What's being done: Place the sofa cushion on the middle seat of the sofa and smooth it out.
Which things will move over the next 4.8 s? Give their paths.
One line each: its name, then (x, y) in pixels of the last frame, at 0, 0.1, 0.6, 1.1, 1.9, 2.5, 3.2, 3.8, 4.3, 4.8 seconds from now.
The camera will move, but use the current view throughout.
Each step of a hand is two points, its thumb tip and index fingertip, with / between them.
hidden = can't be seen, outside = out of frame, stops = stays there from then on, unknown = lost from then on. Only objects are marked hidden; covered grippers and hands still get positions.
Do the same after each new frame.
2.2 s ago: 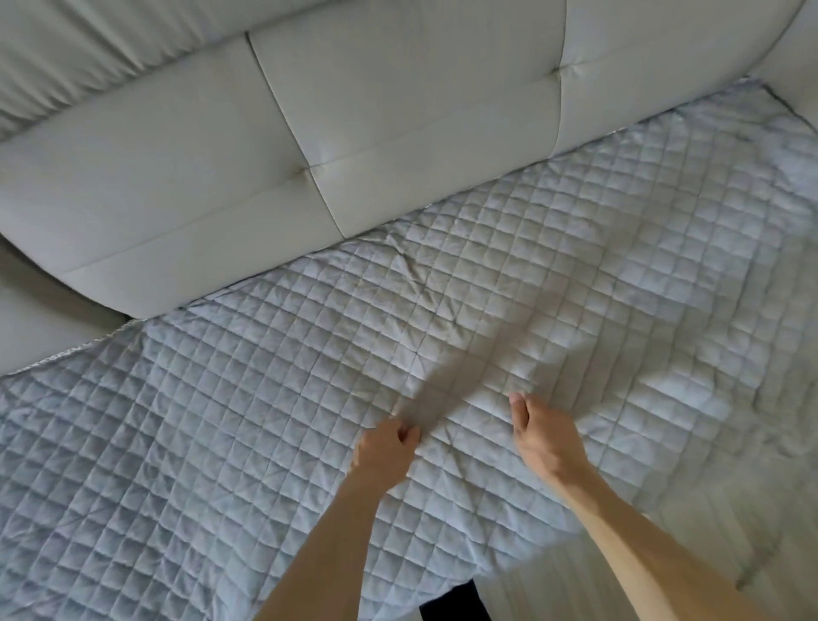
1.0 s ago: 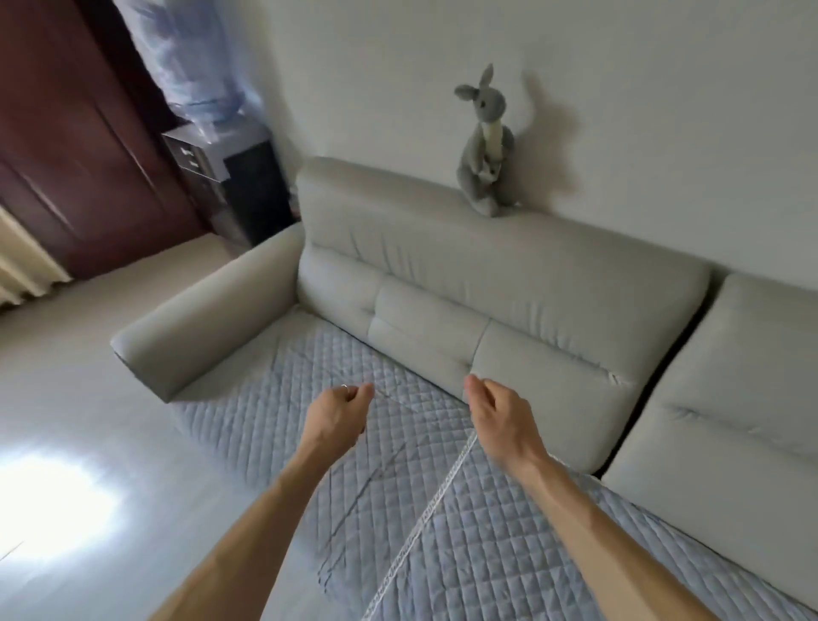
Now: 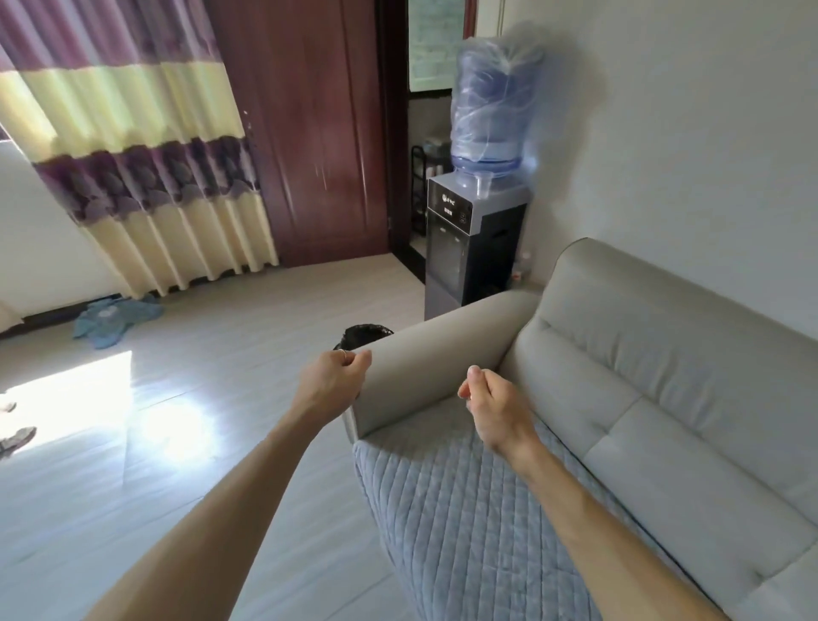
small white scrap: (476, 369) (450, 349) (400, 295) (381, 290) hidden hidden hidden hidden hidden hidden
left hand: (365, 353)/(358, 387) (346, 334)/(340, 365) (344, 277)/(339, 288) (342, 291)/(346, 289) (363, 304)/(366, 306) (470, 327)/(480, 329) (574, 565)/(596, 576) (547, 612)/(571, 616) outside outside
right hand: (474, 366)/(461, 398) (450, 348)/(436, 374) (400, 295)/(392, 302) (374, 294)/(375, 292) (377, 309)/(379, 312) (480, 348)/(486, 347) outside outside outside outside

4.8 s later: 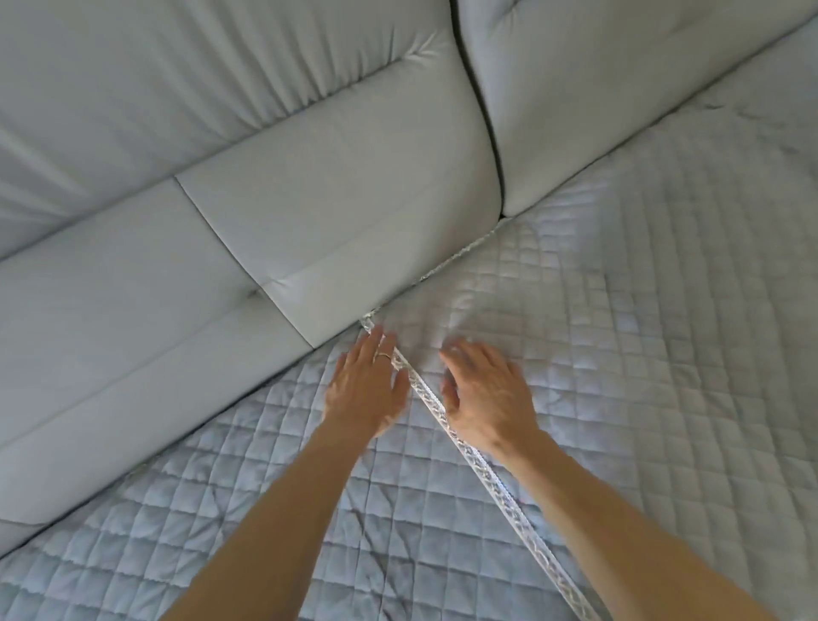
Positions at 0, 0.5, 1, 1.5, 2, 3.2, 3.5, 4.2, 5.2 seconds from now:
left hand: (402, 361)/(388, 324) (410, 327)/(383, 297) (419, 320)/(387, 296) (449, 308)/(420, 284) outside/(797, 214) outside/(801, 206) outside (782, 298)/(808, 322) unknown
right hand: (448, 378)/(445, 358) (421, 302)/(422, 272) (447, 286)/(443, 256) (481, 279)/(466, 254) outside outside outside outside unknown

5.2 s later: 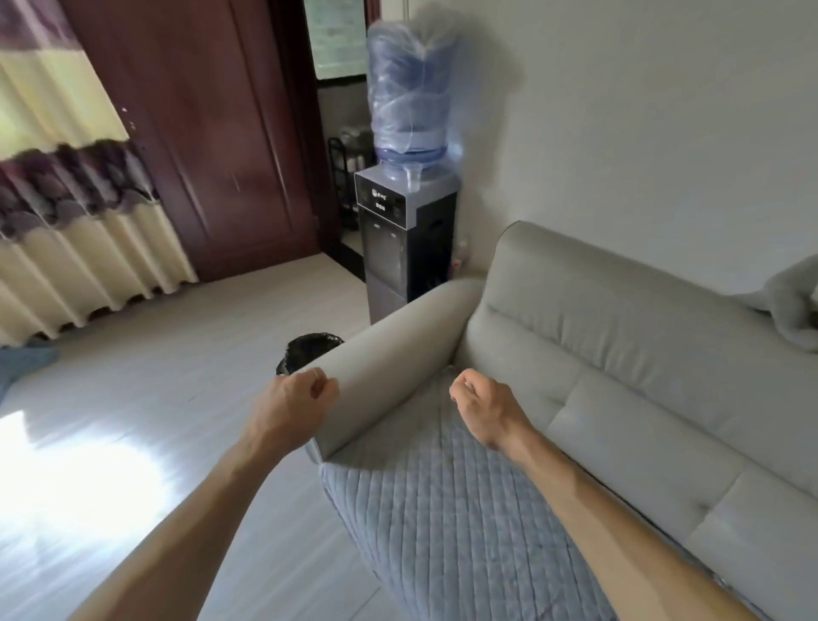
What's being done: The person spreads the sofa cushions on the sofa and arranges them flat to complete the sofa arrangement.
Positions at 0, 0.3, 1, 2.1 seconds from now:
left hand: (330, 380)/(317, 401) (283, 317)/(272, 333) (267, 260)/(261, 269) (320, 318)/(325, 320)
right hand: (460, 386)/(464, 405) (367, 322)/(370, 333) (301, 254)/(302, 261) (343, 311)/(344, 312)

